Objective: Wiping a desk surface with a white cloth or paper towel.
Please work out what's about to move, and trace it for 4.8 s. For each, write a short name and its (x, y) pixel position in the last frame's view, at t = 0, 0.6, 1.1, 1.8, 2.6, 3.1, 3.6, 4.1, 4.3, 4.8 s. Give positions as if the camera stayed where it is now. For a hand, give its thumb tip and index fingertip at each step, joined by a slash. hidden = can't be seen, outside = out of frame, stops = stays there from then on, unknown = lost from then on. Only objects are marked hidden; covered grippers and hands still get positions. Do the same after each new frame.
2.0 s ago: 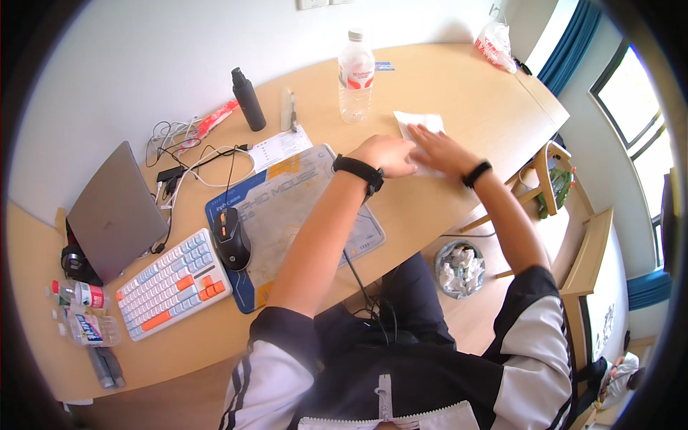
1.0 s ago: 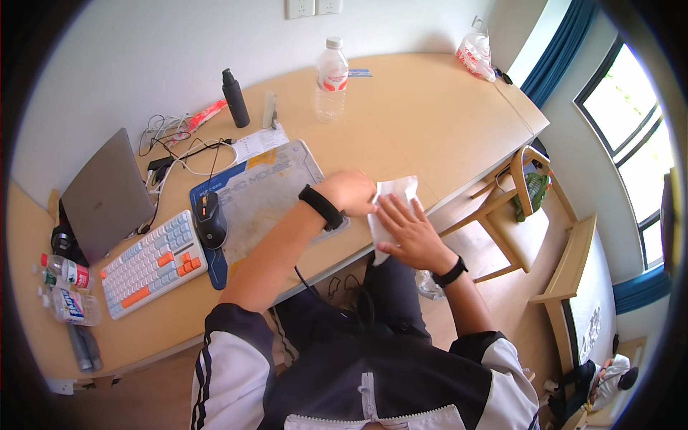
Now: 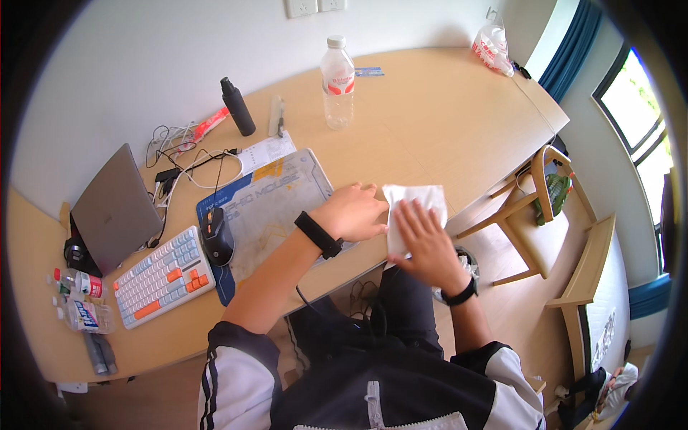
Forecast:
white paper towel: (415, 219) (411, 225) (411, 223) (440, 216) (450, 188) (458, 188) (461, 193) (443, 204) (454, 182) (448, 194)
left hand: (382, 228)/(381, 206) (379, 231)/(379, 208) (382, 226)/(378, 207) (379, 229)/(378, 204) (381, 228)/(382, 203) (384, 217)/(383, 194) (389, 208)/(383, 191) (389, 208)/(381, 189) (394, 206)/(387, 187) (392, 212)/(386, 194)
right hand: (388, 255)/(400, 207) (387, 269)/(397, 218) (382, 269)/(393, 216) (414, 247)/(430, 205) (423, 195)/(443, 169) (434, 192)/(454, 169) (441, 197)/(458, 172) (429, 215)/(440, 184) (436, 183)/(455, 163) (435, 204)/(446, 172)

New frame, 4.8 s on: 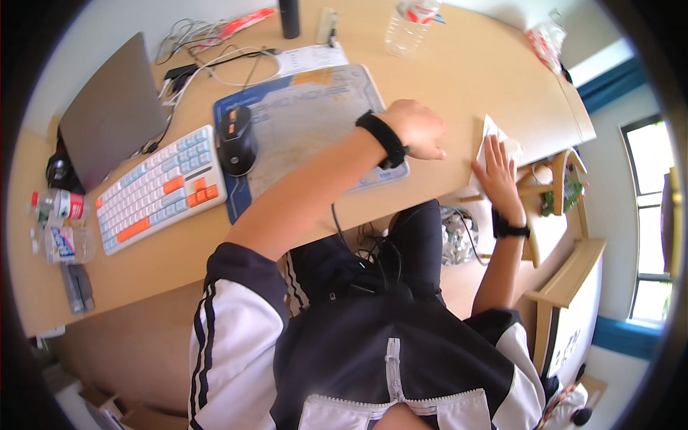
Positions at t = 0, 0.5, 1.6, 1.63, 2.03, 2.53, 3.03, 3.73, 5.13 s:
white paper towel: (495, 154) (456, 157) (502, 154) (500, 153) (497, 150) (497, 150) (497, 150) (493, 145) (510, 145)
left hand: (437, 154)/(430, 135) (427, 160)/(425, 138) (424, 161)/(422, 139) (424, 161)/(422, 138) (427, 155)/(425, 136) (426, 155)/(424, 133) (426, 156)/(424, 137) (418, 156)/(419, 138) (448, 136)/(432, 137)
right hand: (469, 160)/(486, 133) (437, 170)/(447, 131) (505, 130)/(497, 114) (507, 126)/(499, 110) (520, 97)/(515, 95) (488, 97)/(489, 92) (502, 120)/(506, 111) (477, 138)/(488, 115) (496, 144)/(506, 124)

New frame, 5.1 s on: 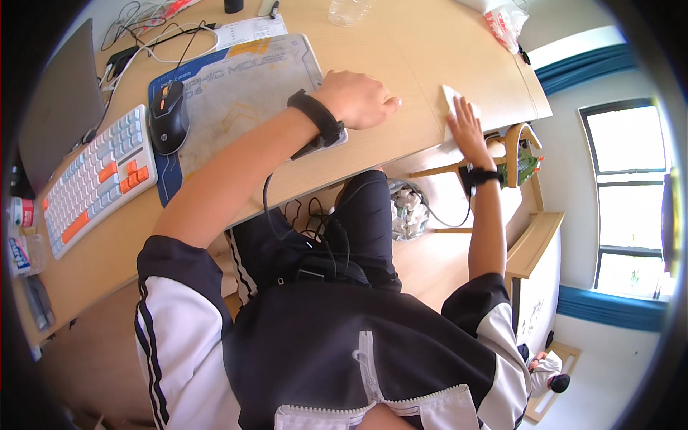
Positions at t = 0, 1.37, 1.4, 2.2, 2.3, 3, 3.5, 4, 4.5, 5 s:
white paper towel: (459, 113) (400, 115) (399, 123) (459, 128) (458, 121) (397, 114) (397, 119) (417, 116) (426, 115) (433, 126)
left hand: (390, 102)/(373, 104) (381, 101)/(361, 103) (376, 101)/(357, 104) (384, 110)/(369, 104) (383, 110)/(368, 104) (384, 104)/(372, 83) (386, 105)/(376, 84) (394, 109)/(374, 101) (397, 111)/(376, 100) (398, 118)/(378, 105)
right hand: (444, 113)/(455, 94) (391, 117)/(404, 87) (375, 130)/(388, 94) (438, 118)/(453, 101) (437, 106)/(455, 94) (366, 113)/(388, 84) (364, 117)/(385, 87) (401, 114)/(420, 93) (417, 108)/(436, 93) (422, 123)/(440, 105)

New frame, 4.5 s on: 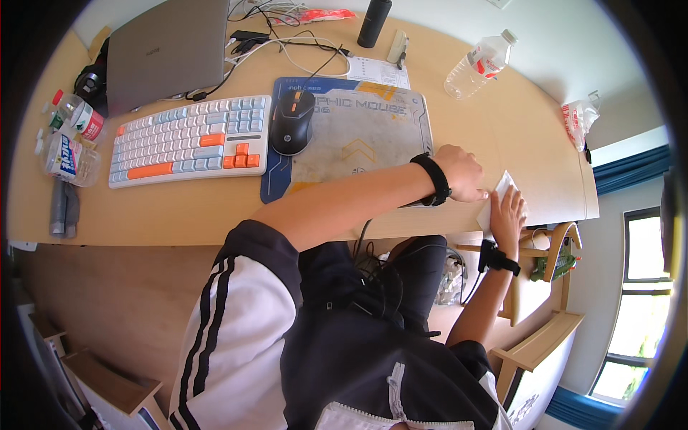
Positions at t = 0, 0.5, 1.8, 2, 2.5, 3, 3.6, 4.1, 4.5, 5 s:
white paper towel: (500, 203) (503, 215) (498, 202) (464, 211) (468, 204) (485, 199) (492, 204) (501, 210) (492, 227) (471, 220)
right hand: (493, 193)/(511, 183) (493, 208)/(511, 196) (487, 189)/(508, 180) (443, 201)/(469, 176) (449, 194)/(473, 173) (470, 183)/(493, 171) (478, 189)/(501, 179) (490, 195)/(512, 188) (477, 219)/(501, 202) (452, 214)/(477, 189)

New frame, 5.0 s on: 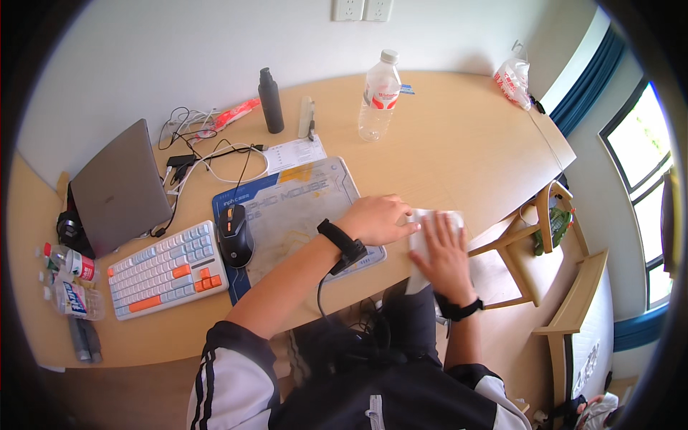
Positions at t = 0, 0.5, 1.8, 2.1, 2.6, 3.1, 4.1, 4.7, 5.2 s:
white paper towel: (432, 246) (421, 246) (452, 242) (443, 221) (462, 214) (478, 222) (464, 237) (464, 218) (453, 224)
right hand: (412, 249)/(427, 214) (397, 247)/(411, 212) (434, 245)/(451, 214) (423, 218)/(441, 193) (444, 210)/(463, 190) (458, 220)/(477, 202) (448, 231)/(467, 207) (449, 212)/(467, 191) (437, 222)/(456, 197)

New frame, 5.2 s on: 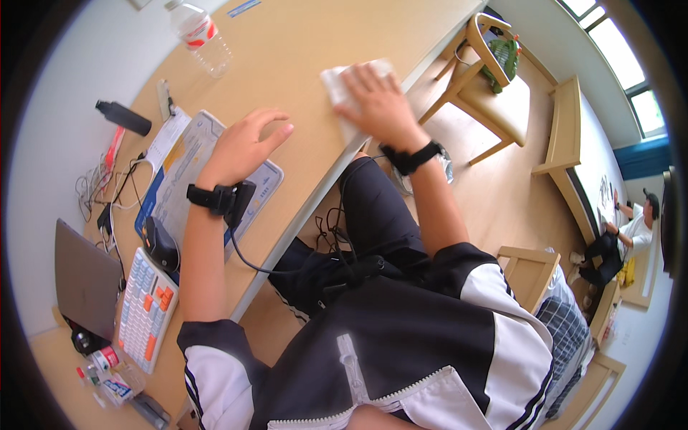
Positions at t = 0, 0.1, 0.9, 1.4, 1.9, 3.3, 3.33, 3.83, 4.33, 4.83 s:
white paper towel: (359, 98) (372, 87) (329, 124) (335, 124) (322, 130) (330, 112) (329, 112) (322, 116) stops
left hand: (287, 125)/(281, 115) (289, 123)/(281, 115) (290, 124)/(281, 114) (294, 129)/(287, 116) (300, 137)/(291, 118) (300, 146)/(300, 116) (301, 147)/(301, 117) (300, 150)/(304, 123) (301, 151)/(306, 125) (301, 155)/(305, 118)
right hand: (337, 105)/(347, 69) (345, 84)/(359, 55) (303, 132)/(308, 90) (310, 136)/(315, 96) (334, 147)/(335, 112) (333, 150)/(336, 112) (333, 151)/(335, 112) (323, 144)/(326, 114) (339, 130)/(343, 104) (314, 150)/(314, 112)

